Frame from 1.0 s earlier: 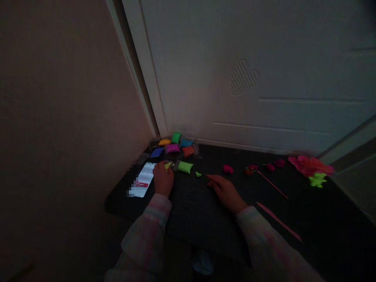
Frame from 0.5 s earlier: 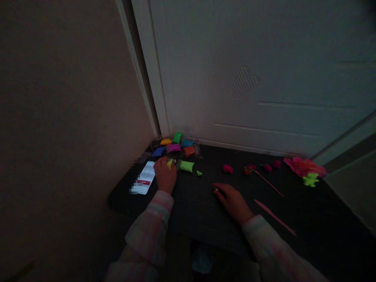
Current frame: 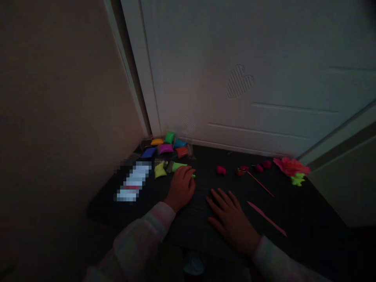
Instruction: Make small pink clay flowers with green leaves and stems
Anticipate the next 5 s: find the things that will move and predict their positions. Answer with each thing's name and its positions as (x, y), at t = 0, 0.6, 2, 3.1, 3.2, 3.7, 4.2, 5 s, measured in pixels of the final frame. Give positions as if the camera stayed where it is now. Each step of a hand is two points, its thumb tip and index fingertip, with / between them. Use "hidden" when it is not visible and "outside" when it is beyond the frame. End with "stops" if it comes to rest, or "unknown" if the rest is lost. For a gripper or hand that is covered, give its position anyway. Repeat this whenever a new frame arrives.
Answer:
left hand: (192, 179)/(196, 172) (205, 172)/(211, 168) stops
right hand: (210, 220)/(205, 200) (211, 204)/(207, 202) (217, 210)/(210, 193) (214, 214)/(210, 192) (214, 214)/(208, 193) (214, 211)/(211, 191) (212, 214)/(208, 192) (223, 192)/(219, 182)

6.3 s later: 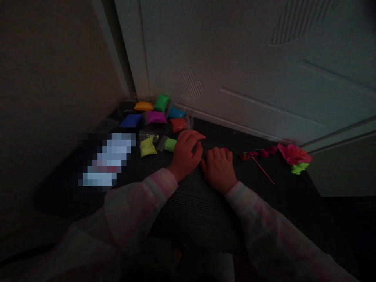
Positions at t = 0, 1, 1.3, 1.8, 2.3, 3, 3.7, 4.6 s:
small yellow clay piece: hidden hidden (203, 177) hidden hidden hidden (210, 181) (210, 181)
pink clay lump: (226, 150) (226, 150) (228, 152) (225, 152) (225, 158) (222, 159) (220, 160) (220, 153)
right hand: (198, 162)/(204, 162) (193, 164)/(199, 162) (194, 163)/(200, 162) (191, 169)/(198, 165) (192, 169)/(200, 167) (192, 169)/(200, 165) (249, 157)/(245, 153) (222, 157)/(223, 157)

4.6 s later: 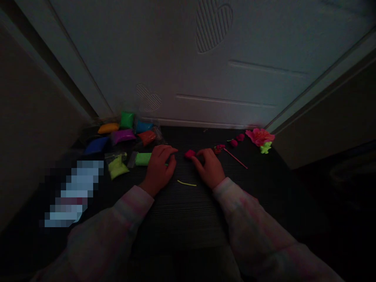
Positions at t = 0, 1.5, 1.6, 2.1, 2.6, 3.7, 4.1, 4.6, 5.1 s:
small yellow clay piece: (187, 184) (185, 182) (185, 182) (188, 182) (189, 196) (176, 198) (176, 198) (175, 197) hidden
left hand: (174, 156)/(178, 152) (187, 186)/(189, 182) (187, 187)/(189, 183) (186, 184)/(186, 184) (184, 200)/(185, 199) (175, 160)/(179, 150) stops
right hand: (192, 158)/(195, 158) (190, 184)/(187, 185) (190, 183)/(187, 185) (188, 184)/(187, 182) (195, 197)/(190, 194) (167, 191)/(174, 193) (163, 196)/(172, 197) (163, 191)/(171, 193) (161, 196)/(170, 197)

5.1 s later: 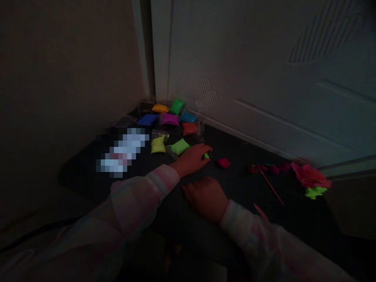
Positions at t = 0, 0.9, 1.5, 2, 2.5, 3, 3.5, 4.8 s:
left hand: (207, 160)/(213, 152) (207, 159)/(212, 151) (207, 159)/(212, 151) (207, 160)/(212, 151) (207, 159)/(212, 151) (210, 158)/(213, 151) (204, 195)/(203, 187) (201, 184)/(200, 179)
right hand: (186, 186)/(192, 190) (185, 185)/(192, 190) (187, 183)/(192, 188) (186, 185)/(192, 189) (189, 178)/(195, 183) (252, 171)/(250, 169) (211, 208)/(209, 199) (250, 173)/(264, 152)

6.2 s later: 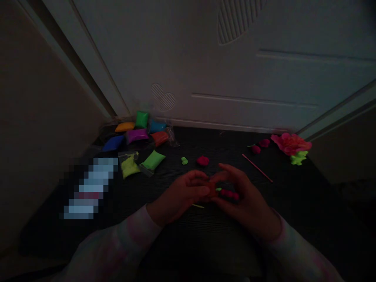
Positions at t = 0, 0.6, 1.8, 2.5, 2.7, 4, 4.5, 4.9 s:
pink clay flower in orange pot: (219, 192) (215, 188) (213, 187) (212, 176) (212, 174) (211, 177) (209, 176) (208, 178)
left hand: (210, 191)/(207, 178) (208, 188)/(206, 175) (207, 185)/(204, 175) (202, 176)/(206, 175) (203, 177)/(207, 175) (210, 188)/(211, 174) (210, 187)/(208, 172) (211, 191)/(205, 175)
right hand: (214, 198)/(218, 165) (222, 194)/(217, 185) (221, 193)/(216, 191) (216, 186)/(214, 170) (215, 189)/(212, 175) (217, 183)/(216, 179) (223, 180)/(221, 178) (216, 187)/(216, 183)

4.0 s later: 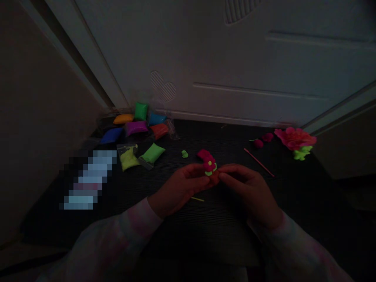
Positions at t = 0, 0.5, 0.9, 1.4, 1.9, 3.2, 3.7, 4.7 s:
pink clay flower in orange pot: (211, 170) (210, 169) (209, 171) (209, 171) (211, 168) (210, 164) (207, 164) (201, 169)
left hand: (211, 181)/(212, 167) (210, 180)/(209, 166) (211, 184)/(206, 168) (211, 182)/(205, 168) (210, 179)/(208, 162) (210, 176)/(209, 164) (210, 176)/(207, 161) (205, 172)/(203, 172)
right hand: (218, 176)/(216, 173) (224, 174)/(222, 171) (216, 181)/(217, 177) (216, 180)/(216, 177) (221, 173)/(218, 170) (214, 175)/(214, 170) (211, 176)/(213, 169) (208, 176)/(212, 170)

